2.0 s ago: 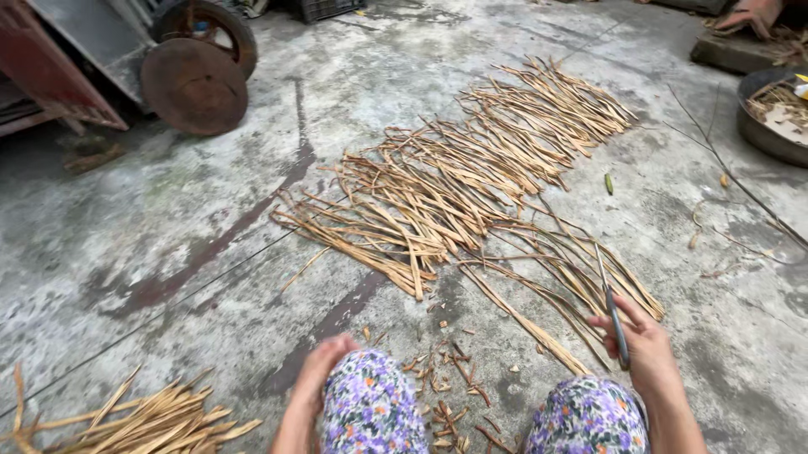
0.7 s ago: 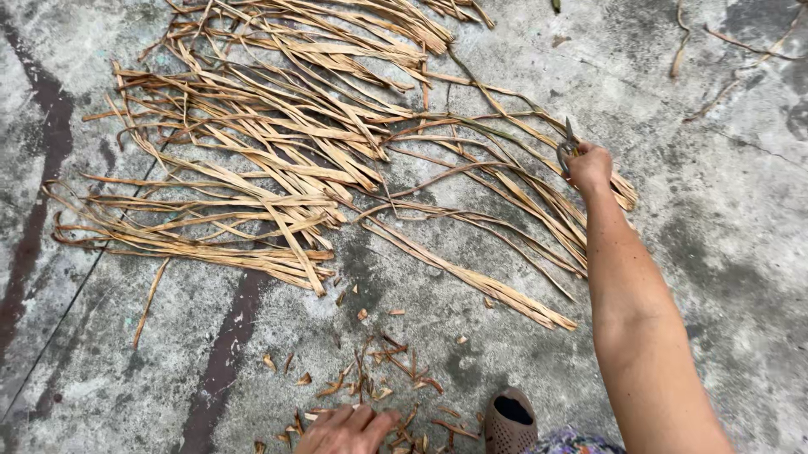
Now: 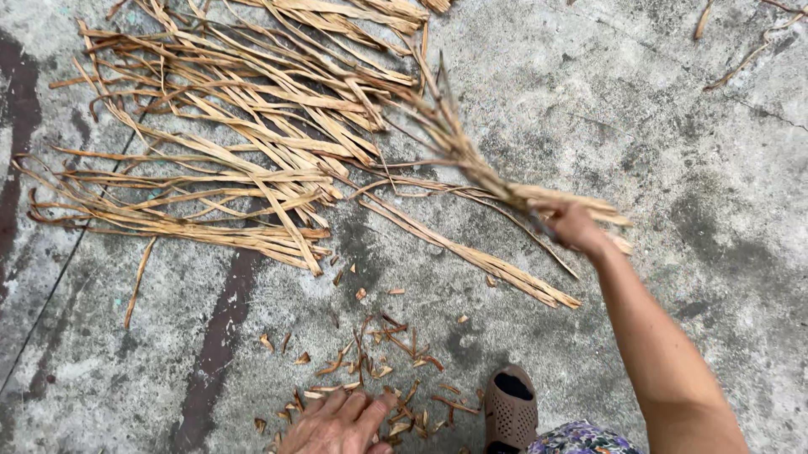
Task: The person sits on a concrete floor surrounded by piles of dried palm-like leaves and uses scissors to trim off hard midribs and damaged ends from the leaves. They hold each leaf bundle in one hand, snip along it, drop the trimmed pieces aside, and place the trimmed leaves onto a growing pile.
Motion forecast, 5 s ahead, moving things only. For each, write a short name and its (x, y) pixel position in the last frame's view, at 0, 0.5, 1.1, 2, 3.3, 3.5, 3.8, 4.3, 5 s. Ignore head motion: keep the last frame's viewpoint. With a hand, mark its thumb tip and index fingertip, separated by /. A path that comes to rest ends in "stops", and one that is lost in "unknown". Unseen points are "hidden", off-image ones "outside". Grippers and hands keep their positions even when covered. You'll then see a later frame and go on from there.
large metal scissors: (540, 223) (504, 248) (458, 286) (539, 416) outside outside outside outside outside
bundle of dried leaves: (505, 187) (469, 274) (455, 292) outside outside outside outside outside outside
left hand: (392, 449)/(389, 398) outside outside outside outside outside outside outside outside
right hand: (530, 220)/(520, 209) (481, 263)/(499, 241) (451, 289)/(461, 258) (518, 453)/(549, 402) outside outside outside outside outside

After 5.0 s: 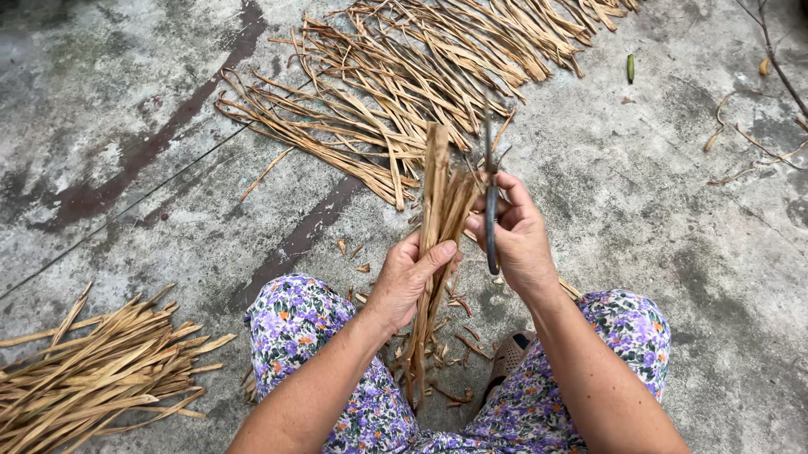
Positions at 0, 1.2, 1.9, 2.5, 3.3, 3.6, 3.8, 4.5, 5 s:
large metal scissors: (490, 189) (494, 211) (471, 229) (499, 190) (495, 201) (506, 198) (513, 192) (451, 235) (429, 237)
bundle of dried leaves: (433, 252) (385, 238) (364, 233) (421, 254) (428, 258) (422, 253) (400, 249) (383, 238) (380, 242)
left hand: (451, 246)/(458, 232) (405, 225)/(408, 219) (396, 228)/(395, 221) (434, 249)/(453, 233) (454, 261)/(460, 252) (434, 247)/(445, 243) (424, 234)/(427, 232) (410, 229)/(408, 217) (412, 232)/(406, 223)
right hand: (468, 216)/(482, 173) (472, 238)/(478, 193) (460, 260)/(455, 230) (465, 219)/(478, 185) (458, 226)/(474, 192) (463, 230)/(480, 190) (473, 223)/(487, 188) (425, 262)/(442, 207) (410, 278)/(429, 225)

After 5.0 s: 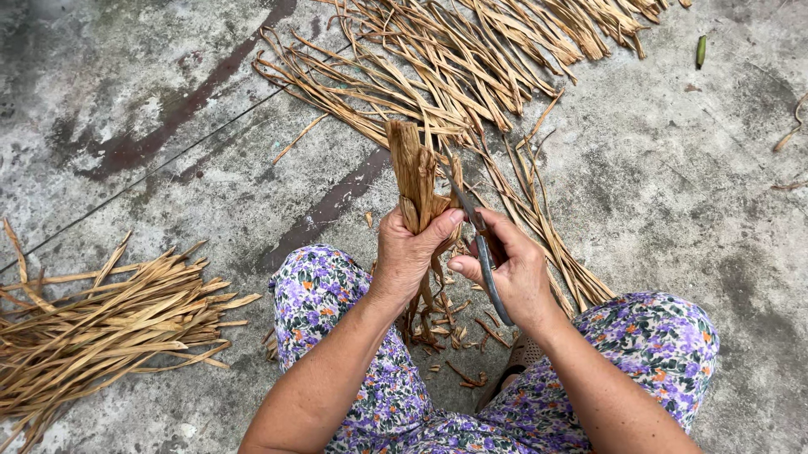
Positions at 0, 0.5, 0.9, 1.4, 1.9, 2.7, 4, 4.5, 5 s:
large metal scissors: (473, 224) (487, 218) (511, 208) (540, 200) (554, 193) (542, 196) (485, 235) (468, 236) (483, 232)
bundle of dried leaves: (420, 224) (430, 226) (444, 232) (455, 240) (466, 246) (448, 239) (419, 227) stops
left hand: (456, 218)/(450, 207) (462, 223)/(461, 216) (470, 227)/(478, 215) (486, 235)/(486, 227) (477, 234)/(491, 243) (481, 238)/(475, 231) (436, 213)/(436, 201) (440, 215)/(442, 207) (445, 215)/(450, 206)
right hand: (449, 267)/(474, 211) (460, 251)/(471, 220) (473, 237)/(488, 207) (492, 226)/(522, 191) (508, 223)/(528, 189) (501, 227)/(514, 193) (451, 257)/(476, 206) (440, 269)/(469, 217) (453, 251)/(468, 225)

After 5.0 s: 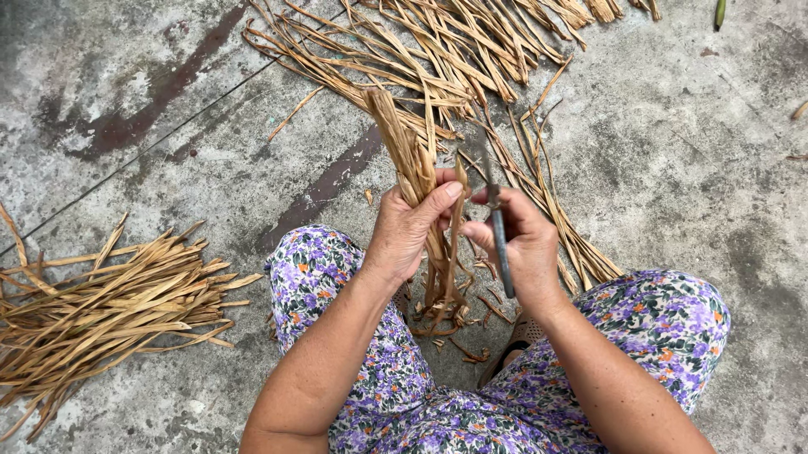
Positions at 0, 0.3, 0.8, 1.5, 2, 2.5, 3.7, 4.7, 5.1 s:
large metal scissors: (494, 208) (533, 207) (520, 189) (550, 172) (564, 166) (562, 172) (524, 189) (591, 164) (573, 173)
bundle of dried leaves: (429, 206) (447, 218) (465, 220) (461, 225) (454, 225) (454, 224) (415, 209) (475, 238) (457, 236)
left hand: (453, 190)/(458, 180) (470, 192)/(474, 185) (486, 226)/(475, 177) (489, 220)/(493, 183) (479, 216)/(481, 213) (493, 221)/(490, 205) (448, 197)/(451, 190) (495, 225)/(504, 227) (485, 212)/(485, 205)
right hand: (461, 229)/(477, 200) (482, 220)/(502, 189) (480, 211)/(498, 177) (504, 206)/(516, 171) (511, 206)/(525, 163) (501, 205)/(525, 162) (492, 219)/(500, 193) (539, 188)/(555, 158) (522, 200)/(545, 169)

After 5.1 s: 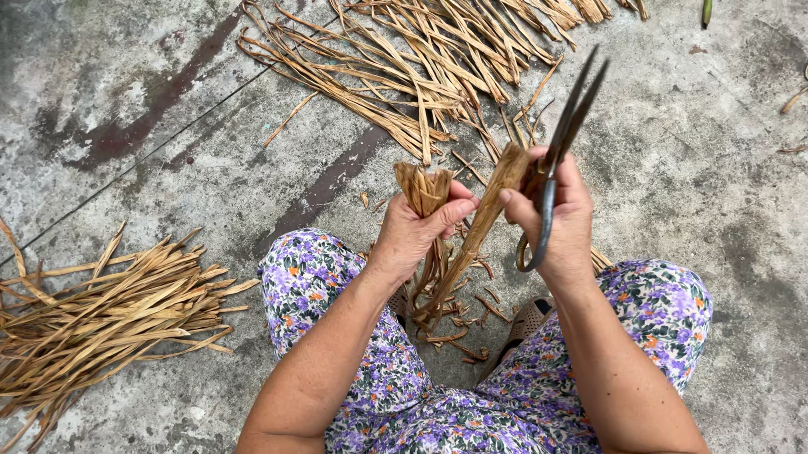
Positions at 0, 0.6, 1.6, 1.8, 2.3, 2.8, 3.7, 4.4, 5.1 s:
large metal scissors: (550, 164) (555, 169) (525, 186) (516, 181) (555, 161) (554, 164) (535, 185) (540, 175) (464, 211)
bundle of dried leaves: (439, 230) (441, 232) (439, 236) (437, 236) (437, 234) (455, 243) (446, 234) (447, 232) (418, 218)
left hand: (466, 205)/(467, 199) (469, 215)/(470, 206) (469, 215)/(467, 207) (462, 209)/(456, 205) (464, 210)/(469, 208) (485, 232)/(488, 226) (473, 213)/(470, 209) (474, 213)/(474, 208) (428, 186)/(432, 186)
right hand: (501, 192)/(523, 161) (497, 196)/(520, 159) (484, 207)/(497, 176) (477, 212)/(489, 179) (502, 195)/(513, 158) (503, 202)/(508, 160) (490, 209)/(505, 173) (488, 205)/(506, 167) (432, 248)/(466, 193)

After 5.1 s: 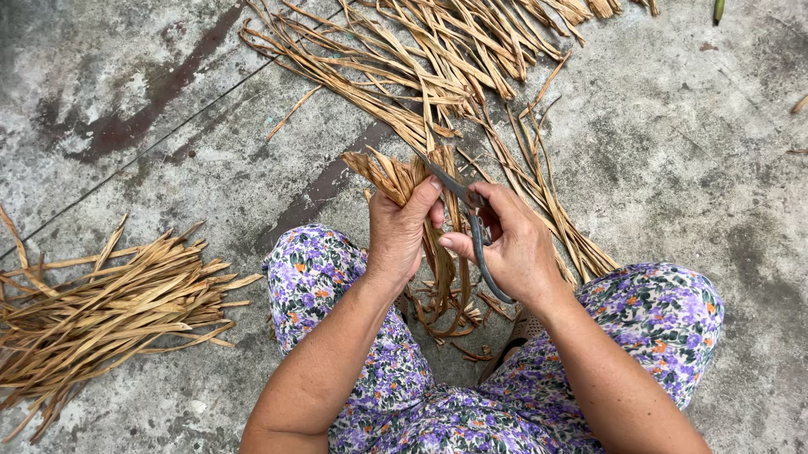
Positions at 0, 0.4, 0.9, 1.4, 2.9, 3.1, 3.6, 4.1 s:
large metal scissors: (471, 208) (469, 209) (488, 196) (509, 194) (562, 161) (540, 199) (487, 201) (480, 205)
bundle of dried leaves: (423, 214) (422, 213) (437, 215) (461, 232) (457, 236) (433, 225) stops
left hand: (434, 181)/(438, 181) (436, 181)/(438, 184) (458, 194)/(462, 183) (486, 212)/(477, 189) (489, 215)/(486, 206) (459, 200)/(458, 191) (448, 190)/(440, 181) (450, 191)/(445, 182)
right hand: (438, 246)/(473, 189) (444, 243)/(467, 196) (460, 218)/(470, 183) (476, 214)/(495, 177) (513, 199)/(532, 156) (508, 227)/(515, 169) (464, 247)/(493, 187) (452, 251)/(486, 189)

